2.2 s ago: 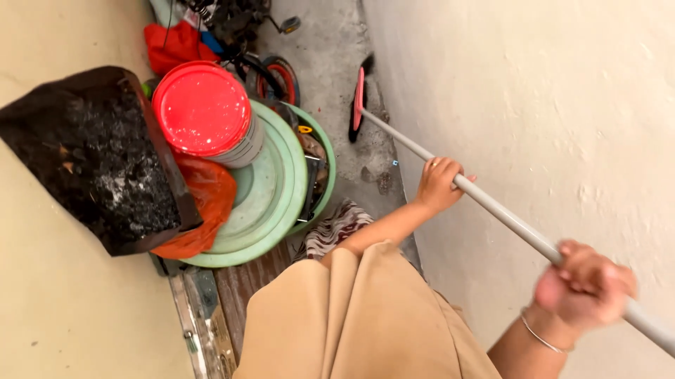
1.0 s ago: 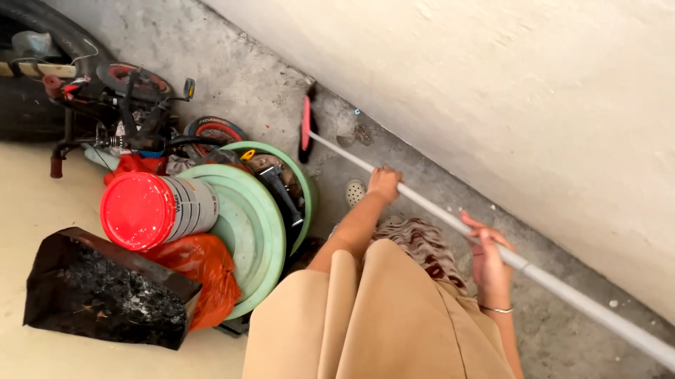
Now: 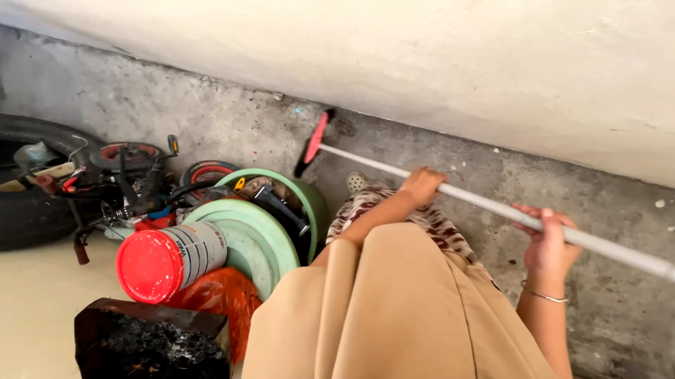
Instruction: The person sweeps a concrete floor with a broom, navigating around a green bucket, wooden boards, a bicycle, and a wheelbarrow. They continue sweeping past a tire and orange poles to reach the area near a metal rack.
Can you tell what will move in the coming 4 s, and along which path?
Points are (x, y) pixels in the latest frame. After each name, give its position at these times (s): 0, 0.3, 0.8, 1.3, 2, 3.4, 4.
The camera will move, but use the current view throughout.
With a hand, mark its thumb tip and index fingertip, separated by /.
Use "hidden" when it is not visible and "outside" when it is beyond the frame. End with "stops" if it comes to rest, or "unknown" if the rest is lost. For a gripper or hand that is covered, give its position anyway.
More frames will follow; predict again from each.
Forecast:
pink broom with gray handle: (448, 189) (404, 184) (344, 142) (343, 106) (298, 109) (238, 95) (222, 90)
left hand: (438, 190)/(442, 180) (393, 187)/(394, 176) (338, 147)/(340, 140) (350, 113)/(350, 111) (298, 116)/(305, 111) (245, 99)/(240, 89) (228, 95)/(225, 84)
right hand: (547, 211)/(542, 218) (452, 202)/(446, 200) (374, 146)/(370, 148) (388, 91)/(385, 96) (321, 98)/(318, 103) (244, 95)/(244, 94) (231, 87)/(233, 89)

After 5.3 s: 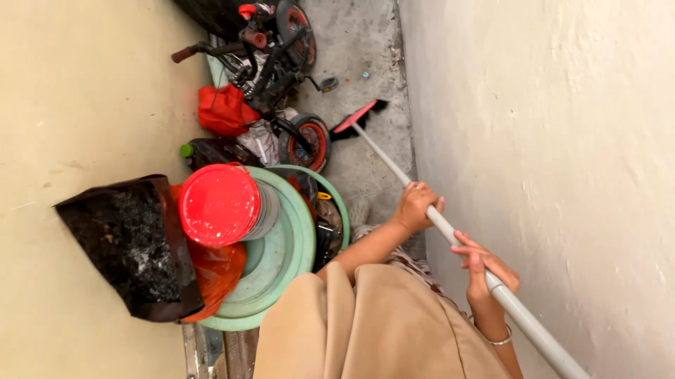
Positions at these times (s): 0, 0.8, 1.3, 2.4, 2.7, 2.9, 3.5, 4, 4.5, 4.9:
pink broom with gray handle: (436, 218) (467, 81) (434, 146) (419, 118) (448, 124) (419, 96) (418, 61) (415, 52) (414, 13) outside
left hand: (443, 199)/(433, 207) (476, 79)/(461, 87) (441, 134)/(432, 136) (424, 113)/(421, 111) (448, 129)/(444, 129) (418, 98)/(421, 96) (415, 60)/(418, 59) (410, 62)/(414, 55) (419, 29)/(415, 26) outside
right hand: (474, 248)/(460, 255) (573, 127)/(524, 135) (450, 180)/(454, 173) (427, 151)/(431, 140) (477, 140)/(475, 137) (426, 114)/(430, 106) (422, 78)/(426, 71) (422, 54)/(425, 50) outside outside

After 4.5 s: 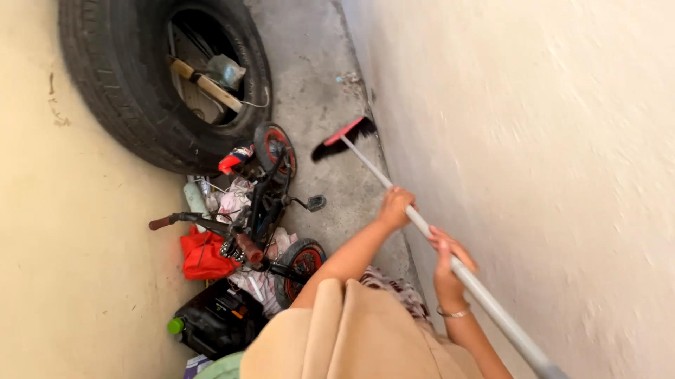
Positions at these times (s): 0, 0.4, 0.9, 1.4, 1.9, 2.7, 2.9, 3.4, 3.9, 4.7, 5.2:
pink broom with gray handle: (416, 218) (423, 145) (413, 103) (390, 106) (377, 113) (399, 213) (417, 225) (393, 171) (364, 11) outside outside
left hand: (416, 209)/(412, 207) (419, 142)/(419, 141) (414, 93)/(406, 99) (397, 100)/(388, 102) (368, 116)/(375, 106) (399, 195)/(393, 194) (421, 209)/(415, 203) (397, 165)/(394, 163) (367, 72)/(347, 52) (325, 17)/(313, 6) outside
right hand: (443, 240)/(434, 237) (464, 157)/(454, 165) (442, 103)/(432, 120) (411, 117)/(405, 123) (395, 136)/(391, 134) (432, 270)/(425, 276) (463, 294)/(454, 297) (405, 187)/(399, 192) (390, 37)/(384, 47) outside outside

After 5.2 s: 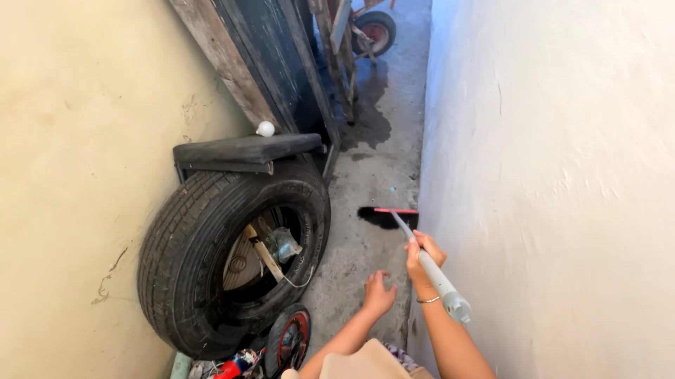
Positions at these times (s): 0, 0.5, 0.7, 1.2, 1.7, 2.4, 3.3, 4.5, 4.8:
pink broom with gray handle: (409, 234) (420, 189) (426, 207) (424, 254) (446, 308) (409, 287) (437, 285) (420, 247) (417, 224)
left hand: (396, 285)/(386, 270) (414, 216)/(409, 194) (434, 223)/(434, 205) (427, 261)/(428, 260) (442, 317)/(443, 316) (407, 284)/(411, 278) (432, 286)/(436, 280) (418, 246)/(417, 244) (422, 219)/(418, 216)
right hand: (414, 237)/(412, 245) (437, 181)/(432, 194) (439, 197)/(432, 208) (442, 263)/(436, 268) (491, 373)/(480, 372) (416, 331)/(417, 320) (461, 327)/(460, 317) (421, 265)/(419, 257) (414, 247)/(417, 240)

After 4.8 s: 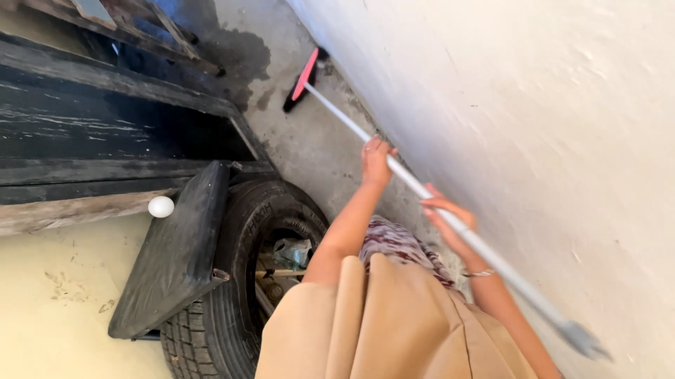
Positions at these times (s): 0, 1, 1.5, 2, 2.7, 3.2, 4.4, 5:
pink broom with gray handle: (402, 173) (361, 130) (357, 69) (322, 28) outside (347, 22) (346, 96) (337, 60)
left hand: (395, 151)/(390, 152) (361, 112)/(357, 114) (357, 64)/(354, 65) (330, 25)/(324, 31) outside/(311, 7) (370, 35)/(354, 47) (354, 89)/(349, 95) (348, 58)/(339, 60)
right hand: (426, 213)/(423, 205) (370, 149)/(369, 143) (369, 60)/(363, 55) (323, 25)/(322, 23) outside outside (379, 104)/(375, 112) (362, 58)/(358, 71)

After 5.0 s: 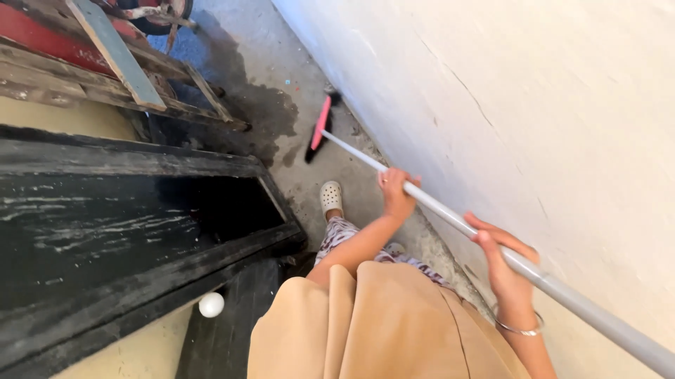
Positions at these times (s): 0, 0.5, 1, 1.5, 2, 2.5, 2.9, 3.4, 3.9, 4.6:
pink broom with gray handle: (422, 197) (351, 100) (312, 75) (315, 78) (328, 79) (314, 76) (314, 63) (299, 37) outside outside
left hand: (419, 178)/(410, 180) (357, 92)/(350, 98) (317, 66)/(312, 68) (325, 71)/(320, 78) (336, 72)/(332, 81) (318, 65)/(315, 67) (322, 55)/(315, 53) (315, 38)/(306, 41) outside outside
right hand: (473, 230)/(463, 235) (392, 125)/(389, 134) (329, 97)/(329, 97) (334, 88)/(335, 89) (345, 78)/(344, 79) (322, 86)/(323, 86) (327, 68)/(329, 71) (301, 16)/(305, 17) outside outside

